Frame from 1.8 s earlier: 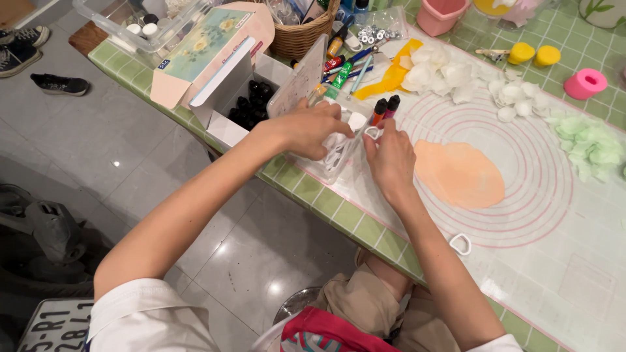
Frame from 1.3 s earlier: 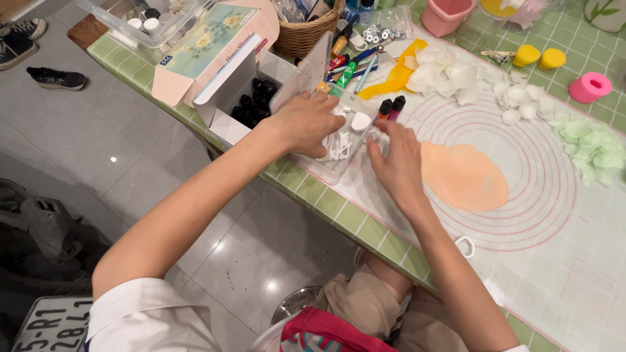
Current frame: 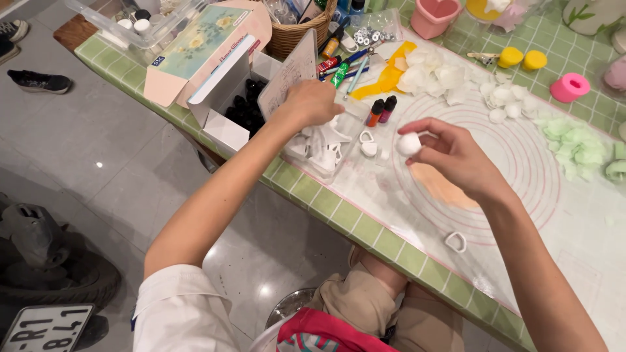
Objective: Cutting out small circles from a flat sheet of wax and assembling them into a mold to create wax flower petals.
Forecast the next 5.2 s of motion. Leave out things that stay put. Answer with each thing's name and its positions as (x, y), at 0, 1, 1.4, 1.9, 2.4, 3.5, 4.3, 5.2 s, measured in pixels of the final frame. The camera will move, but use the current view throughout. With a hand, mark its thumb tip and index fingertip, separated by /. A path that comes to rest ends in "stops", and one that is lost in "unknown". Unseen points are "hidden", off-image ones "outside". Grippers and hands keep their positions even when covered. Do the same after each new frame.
white petal mold half: (409, 145) (380, 204) stops
white petal mold half: hidden hidden hidden hidden hidden hidden (379, 192) (361, 195)
white petal mold half: hidden (346, 207) (363, 201) (362, 200) (367, 172) hidden hidden hidden
left hand: (336, 113)/(323, 108) (343, 203)/(359, 195) (357, 194)/(370, 193) (334, 116)/(349, 114) (310, 126)/(331, 109) (321, 122)/(337, 108) (347, 121)/(347, 107) (325, 119)/(326, 109)
right hand: (413, 152)/(403, 132) (374, 220)/(383, 194) (372, 224)/(391, 201) (373, 224)/(381, 190) (367, 190)/(373, 166) (356, 152)/(354, 135) (375, 180)/(373, 180) (343, 165)/(342, 153)

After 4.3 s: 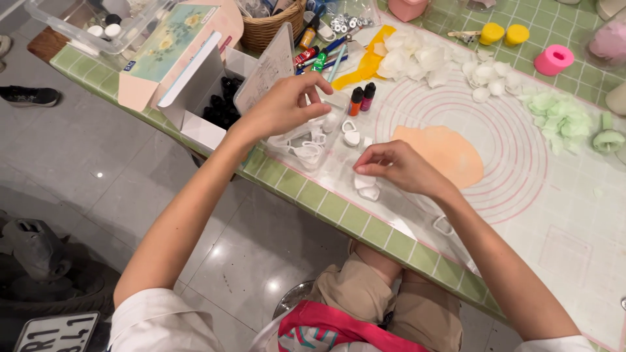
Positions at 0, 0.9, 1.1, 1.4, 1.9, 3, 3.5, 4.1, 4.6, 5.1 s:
white petal mold half: (364, 180) (347, 180) stops
large white leaf outline cutter: (303, 149) (306, 149) (294, 149) (311, 116) (324, 110) (353, 101) (352, 106) (357, 105) (359, 106) (364, 106)
left hand: (328, 111)/(327, 97) (310, 111)/(310, 102) (315, 100)/(313, 95) (309, 90)/(304, 85) (300, 108)/(297, 103) (294, 134)/(305, 108) (296, 123)/(302, 118) (287, 112)/(296, 100) (300, 99)/(310, 85) (316, 145)/(323, 142)
right hand: (360, 169)/(359, 169) (327, 155)/(326, 143) (304, 162)/(306, 145) (319, 143)/(322, 127) (343, 115)/(339, 106) (358, 116)/(354, 105) (355, 120)/(351, 111) (360, 117)/(351, 118) (365, 113)/(356, 113) (372, 115)/(361, 112)

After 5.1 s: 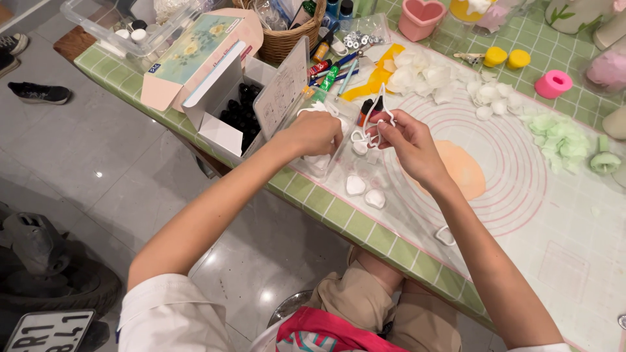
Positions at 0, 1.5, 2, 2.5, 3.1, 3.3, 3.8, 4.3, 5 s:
medium white petal outline cutter: (445, 236) (445, 236) (445, 236) (445, 236) (469, 186) (481, 174) (498, 205) (532, 281) (452, 177)
large white leaf outline cutter: (377, 114) (342, 135) hidden hidden hidden hidden hidden hidden hidden
left hand: (326, 151)/(333, 149) (304, 109)/(305, 106) (345, 152)/(353, 146) (425, 216)/(432, 201) (465, 197)/(477, 178) (479, 182)/(486, 162) (496, 202)/(505, 193) (532, 283)/(533, 273) (449, 185)/(455, 168)
right hand: (384, 123)/(373, 120) (348, 135)/(343, 123) (513, 154)/(500, 146) (532, 196)/(520, 192) (523, 203)/(514, 199) (525, 204)/(516, 199) (506, 216)/(502, 200) (535, 289)/(530, 277) (517, 221)/(518, 204)

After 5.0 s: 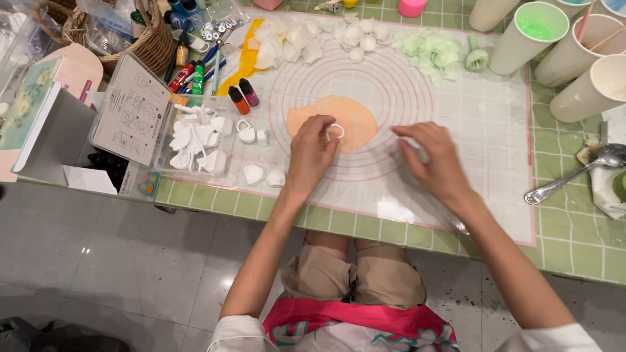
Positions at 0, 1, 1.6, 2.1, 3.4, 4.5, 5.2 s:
medium white petal outline cutter: (335, 132) (342, 133) (346, 131) (346, 131) (349, 136) (368, 125) (374, 146)
small peach wax petal cutout: hidden hidden hidden hidden hidden (365, 134) (378, 153)
left hand: (337, 140)/(332, 122) (347, 145)/(343, 125) (346, 140)/(343, 122) (349, 145)/(342, 128) (345, 148)/(347, 138) (364, 144)/(356, 118) (376, 149)/(374, 142)
right hand: (403, 146)/(396, 131) (364, 150)/(356, 133) (367, 151)/(356, 136) (364, 152)/(354, 139) (357, 176)/(396, 122) (380, 153)/(391, 115) (385, 158)/(376, 140)

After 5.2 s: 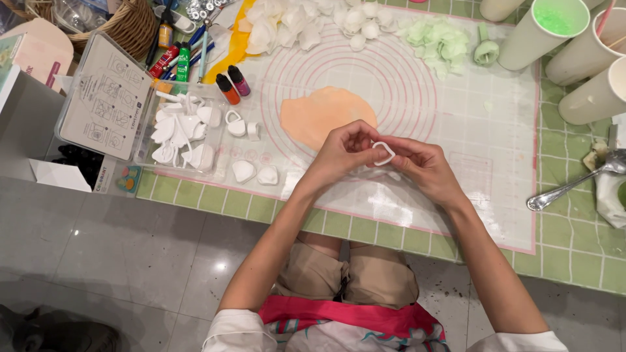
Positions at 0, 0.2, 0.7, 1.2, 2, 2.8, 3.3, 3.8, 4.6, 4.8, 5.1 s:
medium white petal outline cutter: (382, 154) (382, 162) (378, 165) (381, 165) (373, 168) (369, 181) stops
white petal mold half: (267, 175) (267, 175) (267, 175) (267, 175) (267, 175) (267, 175) (258, 179) (300, 145) (405, 123) (403, 127) (400, 129)
small peach wax petal cutout: (382, 154) (382, 162) (378, 166) (381, 166) (380, 163) (364, 164) (228, 156) (270, 136) (403, 132) stops
left hand: (381, 150)/(379, 142) (384, 160)/(379, 151) (380, 166)/(375, 157) (375, 161)/(373, 159) (370, 168)/(371, 160) (362, 178)/(360, 158) (221, 159)/(222, 151) (258, 135)/(261, 128) (407, 124)/(403, 124) (406, 127)/(402, 123) (401, 129)/(398, 125)
right hand: (390, 159)/(381, 138) (389, 166)/(376, 147) (386, 171)/(376, 151) (388, 169)/(376, 153) (390, 164)/(382, 159) (379, 166)/(373, 159) (250, 188)/(250, 167) (301, 139)/(301, 129) (421, 126)/(406, 110) (418, 128)/(404, 112) (417, 127)/(400, 116)

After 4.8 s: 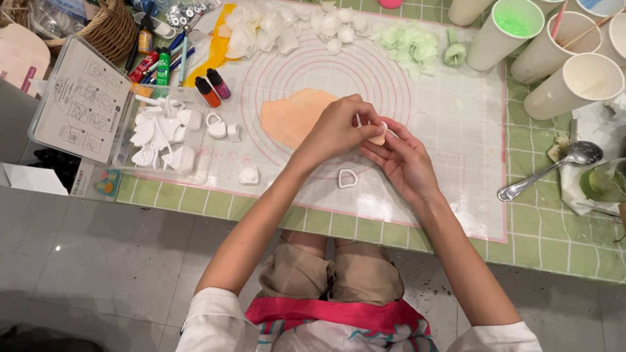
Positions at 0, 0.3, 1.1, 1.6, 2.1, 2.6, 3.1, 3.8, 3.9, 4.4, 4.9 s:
white petal mold half: (379, 132) (375, 134) (373, 138) (374, 139) (377, 135) (387, 131) (388, 133) (390, 138) (390, 140) (399, 135) (411, 124)
white petal mold half: (249, 175) (249, 175) (249, 175) (249, 175) (249, 175) (256, 169) (369, 124) (391, 132) (390, 133) (399, 129) (413, 113)
left hand: (380, 131)/(376, 128) (375, 134)/(372, 130) (369, 137)/(371, 125) (374, 133)/(372, 128) (328, 164)/(327, 156) (266, 179)/(257, 157) (372, 140)/(367, 103) (382, 148)/(392, 120) (381, 148)/(392, 121) (393, 150)/(405, 112) (414, 133)/(417, 107)
right hand: (391, 132)/(378, 118) (390, 131)/(374, 122) (384, 138)/(373, 124) (380, 142)/(372, 125) (388, 138)/(380, 123) (401, 132)/(386, 120) (404, 134)/(389, 121) (405, 135)/(389, 120) (405, 135)/(388, 121) (406, 132)/(398, 115) (410, 130)/(419, 97)

